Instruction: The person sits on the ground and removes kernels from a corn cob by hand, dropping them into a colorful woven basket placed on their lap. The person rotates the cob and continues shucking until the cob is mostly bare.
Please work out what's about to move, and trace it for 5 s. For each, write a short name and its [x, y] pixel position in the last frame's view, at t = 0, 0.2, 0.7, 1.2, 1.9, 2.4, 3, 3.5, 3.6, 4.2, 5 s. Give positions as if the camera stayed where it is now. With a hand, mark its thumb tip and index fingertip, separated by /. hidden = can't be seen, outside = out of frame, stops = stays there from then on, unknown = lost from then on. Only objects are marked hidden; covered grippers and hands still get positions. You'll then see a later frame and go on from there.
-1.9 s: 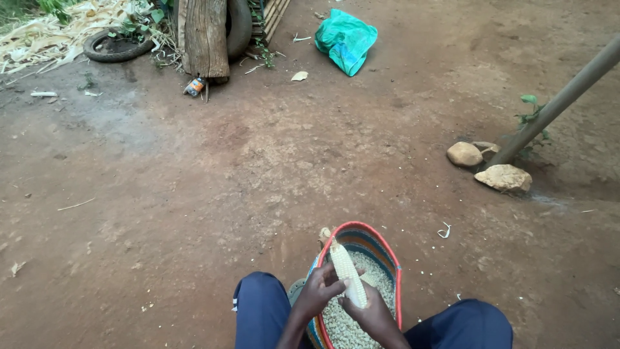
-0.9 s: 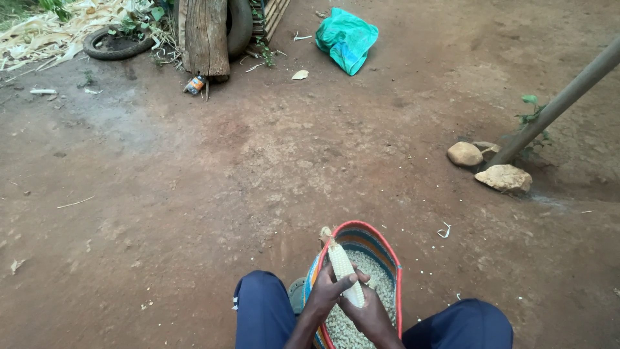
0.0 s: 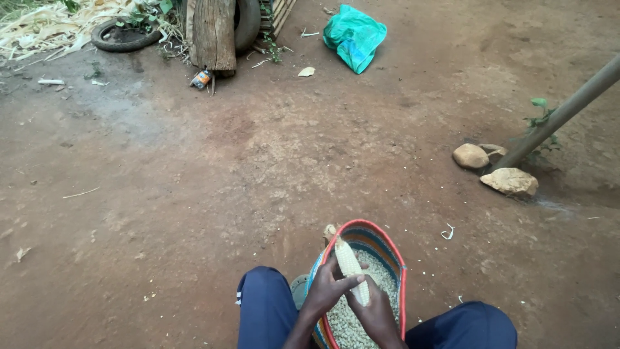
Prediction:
right hand: [349, 294]/[353, 283] [349, 294]/[352, 285] [350, 300]/[349, 292] [350, 296]/[353, 292] [349, 300]/[353, 297] [346, 298]/[349, 302] [349, 304]/[349, 299] [348, 301]/[350, 299] [347, 300]/[345, 290] [349, 298]/[351, 284] [339, 299]/[341, 299]

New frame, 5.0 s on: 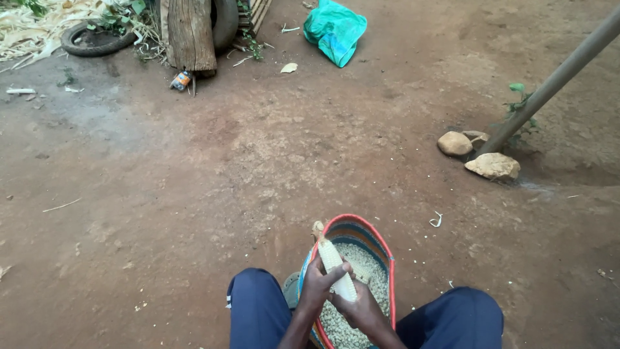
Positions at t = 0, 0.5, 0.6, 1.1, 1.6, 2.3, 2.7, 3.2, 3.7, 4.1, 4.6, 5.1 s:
left hand: [346, 268]/[343, 259] [347, 268]/[340, 247] [344, 270]/[339, 246] [337, 266]/[345, 253] [346, 274]/[342, 255] [339, 275]/[343, 256] [343, 273]/[342, 258] [342, 281]/[345, 261] [346, 273]/[339, 251] [343, 272]/[341, 253] [338, 271]/[343, 250] [340, 277]/[344, 258]
right hand: [331, 295]/[333, 295] [337, 293]/[340, 282] [338, 295]/[340, 286] [338, 298]/[341, 291] [331, 296]/[336, 296] [337, 303]/[342, 296] [336, 300]/[338, 292] [340, 304]/[343, 301] [338, 291]/[341, 276] [342, 296]/[342, 281] [341, 295]/[344, 292] [338, 307]/[341, 301]

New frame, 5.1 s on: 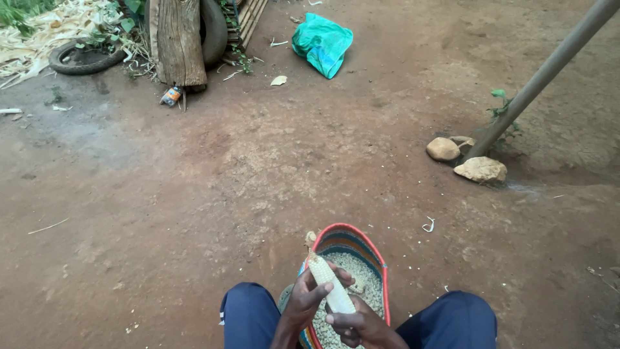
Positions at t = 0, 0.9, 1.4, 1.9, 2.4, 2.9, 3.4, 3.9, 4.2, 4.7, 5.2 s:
left hand: [331, 287]/[335, 267] [330, 276]/[337, 258] [338, 281]/[334, 268] [335, 283]/[336, 263] [338, 279]/[332, 257] [335, 281]/[337, 263] [329, 277]/[337, 263] [334, 281]/[336, 269] [330, 283]/[337, 266] [322, 276]/[323, 258] [327, 275]/[326, 258]
right hand: [331, 318]/[334, 312] [332, 313]/[333, 310] [328, 312]/[325, 303] [331, 312]/[332, 307] [331, 304]/[330, 290] [334, 308]/[334, 297] [335, 313]/[335, 302] [331, 314]/[327, 305] [328, 314]/[326, 293] [337, 296]/[329, 295] [335, 303]/[335, 301]

